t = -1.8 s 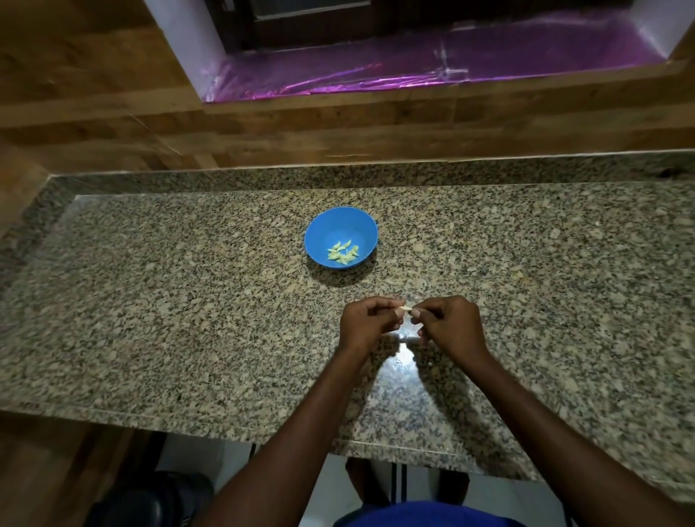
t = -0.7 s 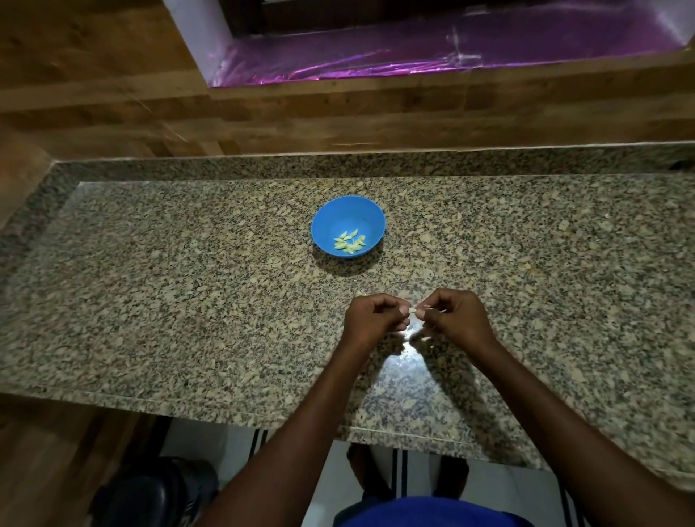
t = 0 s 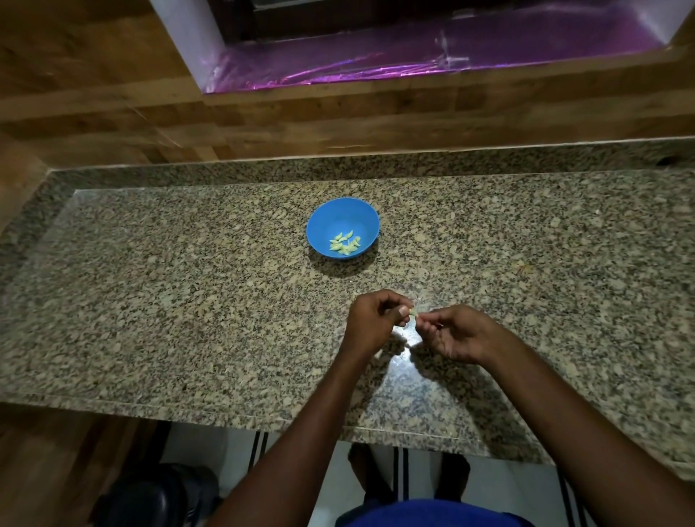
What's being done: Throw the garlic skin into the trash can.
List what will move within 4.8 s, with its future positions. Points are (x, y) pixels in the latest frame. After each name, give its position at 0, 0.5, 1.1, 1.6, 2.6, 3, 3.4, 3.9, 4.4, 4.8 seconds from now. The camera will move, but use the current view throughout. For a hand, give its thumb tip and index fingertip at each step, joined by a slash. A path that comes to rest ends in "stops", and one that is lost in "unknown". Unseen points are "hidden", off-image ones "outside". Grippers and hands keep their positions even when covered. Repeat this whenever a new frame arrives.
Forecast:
garlic clove: (414, 314) (414, 317) (409, 312) (422, 305) (410, 307) (418, 291) (415, 291) (411, 292) stops
left hand: (402, 309)/(407, 307) (401, 312)/(403, 313) (403, 318)/(404, 315) (394, 324)/(397, 322) (404, 312)/(404, 305) (372, 314)/(382, 311) (400, 322)/(396, 302) (404, 336)/(413, 311) (399, 331)/(404, 307) (393, 340)/(403, 322)
right hand: (418, 323)/(414, 323) (419, 323)/(414, 323) (411, 315)/(415, 322) (420, 320)/(419, 312) (415, 315)/(419, 318) (419, 287)/(419, 292) (437, 292)/(432, 286) (444, 326)/(437, 314) (440, 318)/(436, 314) (437, 316)/(433, 306)

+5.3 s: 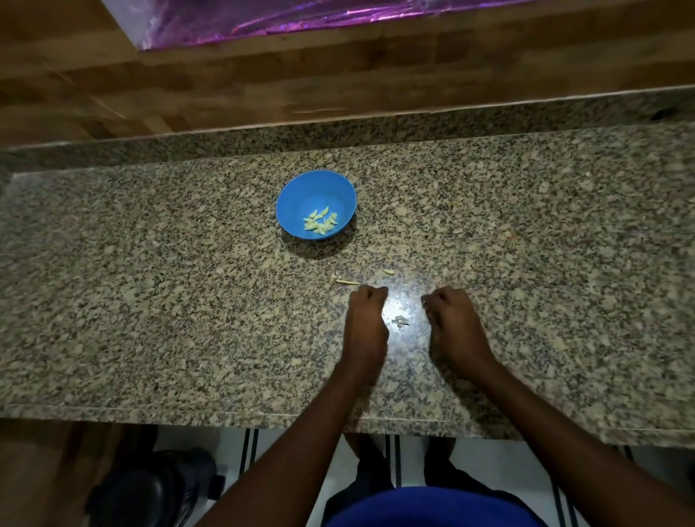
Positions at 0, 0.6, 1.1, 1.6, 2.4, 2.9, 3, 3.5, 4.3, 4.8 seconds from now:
garlic skins and stem: (400, 322) (425, 322) (429, 329) (433, 334) (388, 332) (360, 331) (358, 329) (380, 330) (415, 356) (427, 425)
left hand: (378, 310)/(388, 295) (408, 336)/(414, 337) (385, 320)/(393, 323) (416, 349)/(421, 341) (383, 351)/(389, 351) (320, 280)/(327, 277) (320, 278)/(331, 276) (359, 312)/(359, 313) (346, 306)/(359, 298) (397, 358)/(406, 337)
right hand: (440, 323)/(430, 315) (429, 326)/(426, 327) (448, 328)/(436, 326) (438, 324)/(441, 328) (431, 328)/(427, 334) (377, 319)/(371, 317) (377, 319)/(371, 317) (398, 329)/(382, 324) (420, 328)/(394, 336) (443, 368)/(409, 401)

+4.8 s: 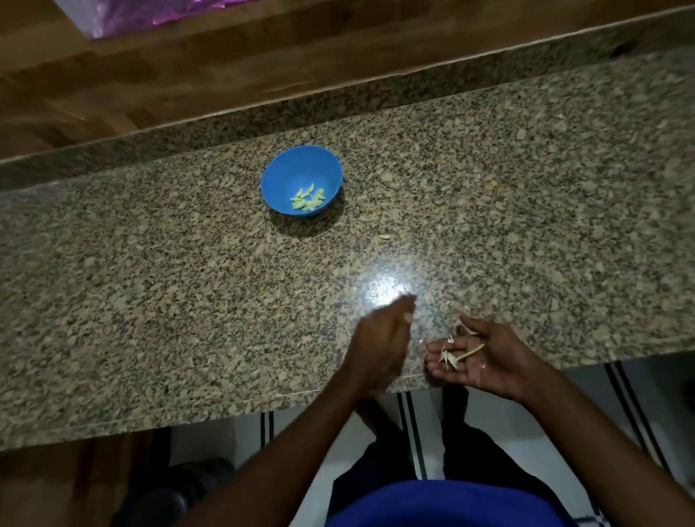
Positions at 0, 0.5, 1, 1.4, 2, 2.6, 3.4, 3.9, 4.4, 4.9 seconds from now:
garlic skins and stem: (454, 358) (442, 415) (435, 406) (439, 403) (429, 407) (410, 407) (413, 409) (412, 408) (399, 413) (402, 410)
left hand: (408, 314)/(413, 294) (427, 370)/(436, 357) (423, 390)/(425, 380) (454, 375)/(447, 359) (408, 381)/(411, 375) (346, 348)/(342, 324) (398, 399)/(401, 385) (405, 398)/(405, 382) (379, 383)/(389, 376) (397, 395)/(405, 396)
right hand: (454, 316)/(427, 353) (459, 342)/(415, 409) (475, 342)/(412, 385) (468, 339)/(407, 382) (464, 342)/(406, 389) (440, 346)/(390, 403) (443, 346)/(388, 389) (453, 347)/(390, 386) (421, 352)/(373, 399) (415, 355)/(378, 383)

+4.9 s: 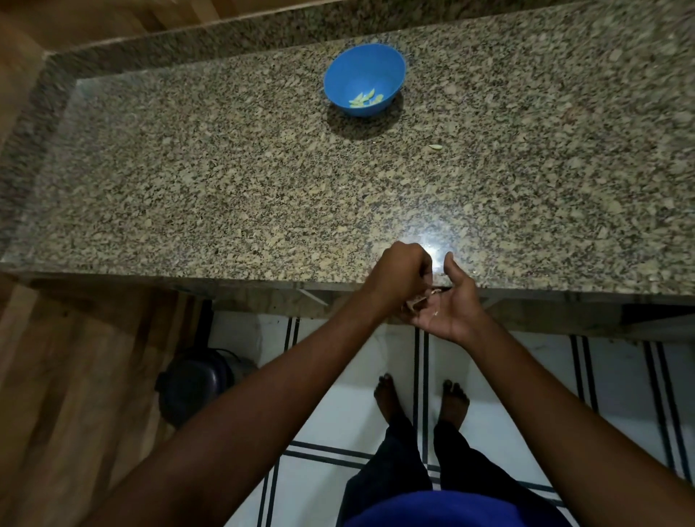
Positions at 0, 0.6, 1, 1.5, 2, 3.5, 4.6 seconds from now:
garlic skins and stem: (418, 301) (417, 302) (412, 302) (433, 301) (427, 304) (407, 295) (77, 419)
left hand: (416, 285)/(424, 286) (399, 294)/(410, 288) (372, 256)/(384, 252) (430, 280)/(445, 274) (420, 282)/(427, 277) (352, 257)/(360, 255) (10, 450)/(16, 440)
right hand: (442, 253)/(401, 275) (431, 259)/(396, 283) (444, 252)/(395, 292) (473, 250)/(411, 274) (452, 253)/(405, 282) (399, 280)/(385, 287) (75, 411)/(55, 427)

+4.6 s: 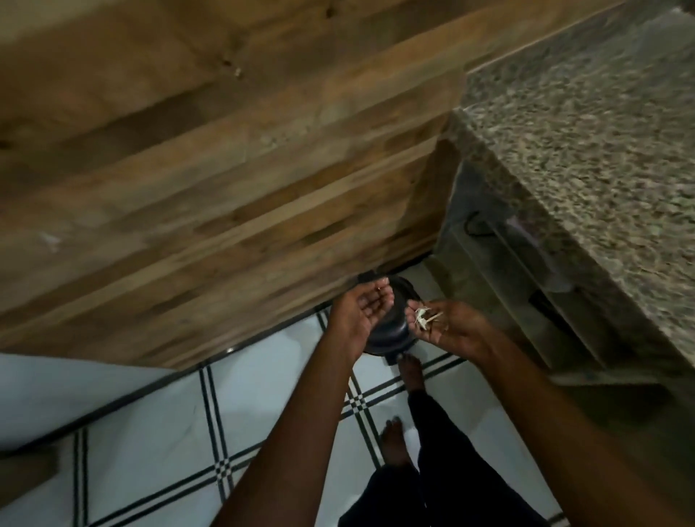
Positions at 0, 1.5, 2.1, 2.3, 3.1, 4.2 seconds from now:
left hand: (377, 287)/(388, 285) (372, 294)/(375, 303) (374, 279)/(378, 273) (397, 246)/(404, 243) outside outside
right hand: (422, 307)/(410, 306) (385, 282)/(378, 294) (400, 268)/(391, 276) (428, 244)/(419, 252) outside outside

